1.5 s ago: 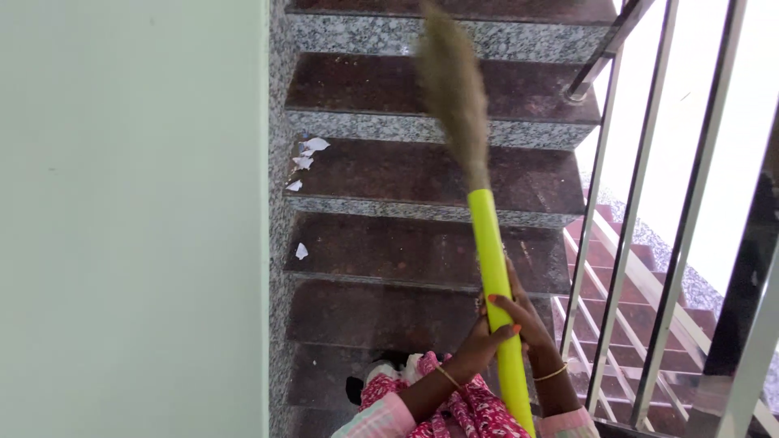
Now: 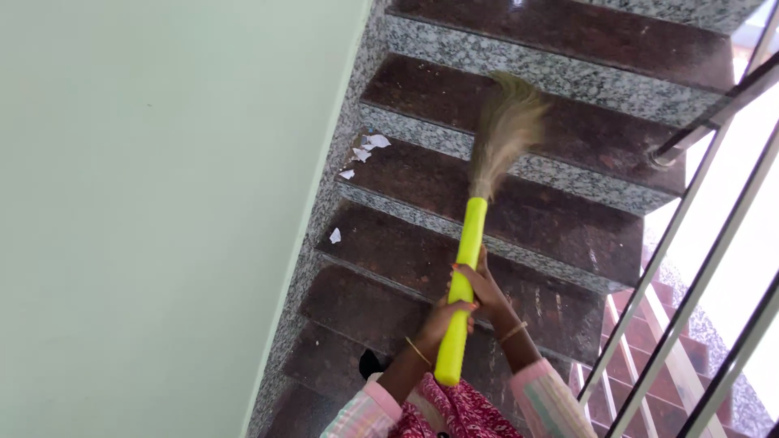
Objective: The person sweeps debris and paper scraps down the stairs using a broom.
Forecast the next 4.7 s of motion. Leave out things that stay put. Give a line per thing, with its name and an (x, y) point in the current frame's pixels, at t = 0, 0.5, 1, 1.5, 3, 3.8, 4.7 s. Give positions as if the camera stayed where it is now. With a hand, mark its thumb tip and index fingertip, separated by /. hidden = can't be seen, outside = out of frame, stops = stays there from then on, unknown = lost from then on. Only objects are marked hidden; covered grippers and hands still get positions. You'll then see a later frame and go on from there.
grass broom with yellow-green handle: (475, 217) (393, 205) (498, 265) (497, 255) (465, 251) (438, 207) (503, 242)
left hand: (469, 301)/(472, 297) (434, 283)/(436, 278) (566, 417)/(560, 389) (490, 349)/(485, 332) (485, 362)/(477, 344) (428, 293)/(429, 280) (499, 363)/(493, 334)
right hand: (456, 266)/(469, 243) (403, 260)/(414, 228) (531, 363)/(530, 313) (478, 324)/(503, 290) (461, 332)/(477, 286) (417, 267)/(438, 234) (488, 328)/(508, 286)

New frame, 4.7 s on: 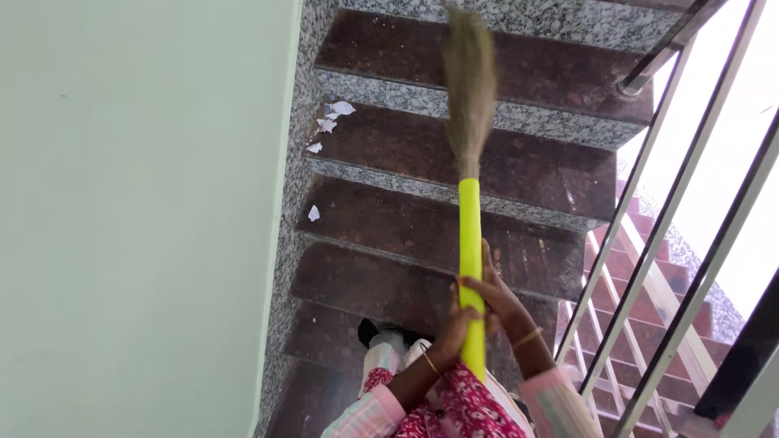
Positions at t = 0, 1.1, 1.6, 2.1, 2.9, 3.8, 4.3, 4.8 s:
grass broom with yellow-green handle: (470, 200) (509, 257) (487, 272) (458, 265) (459, 303) (445, 331) (479, 360) (380, 304)
left hand: (479, 318)/(471, 291) (518, 362)/(518, 356) (453, 365)/(458, 351) (418, 358)/(423, 334) (435, 399)/(436, 369) (436, 419)/(437, 406) outside/(452, 426) (387, 385)/(388, 371)
right hand: (462, 287)/(480, 242) (497, 321)/(509, 292) (444, 326)/(471, 303) (413, 322)/(445, 300) (426, 366)/(455, 337) (424, 391)/(452, 358) (443, 437)/(464, 411) (370, 361)/(387, 327)

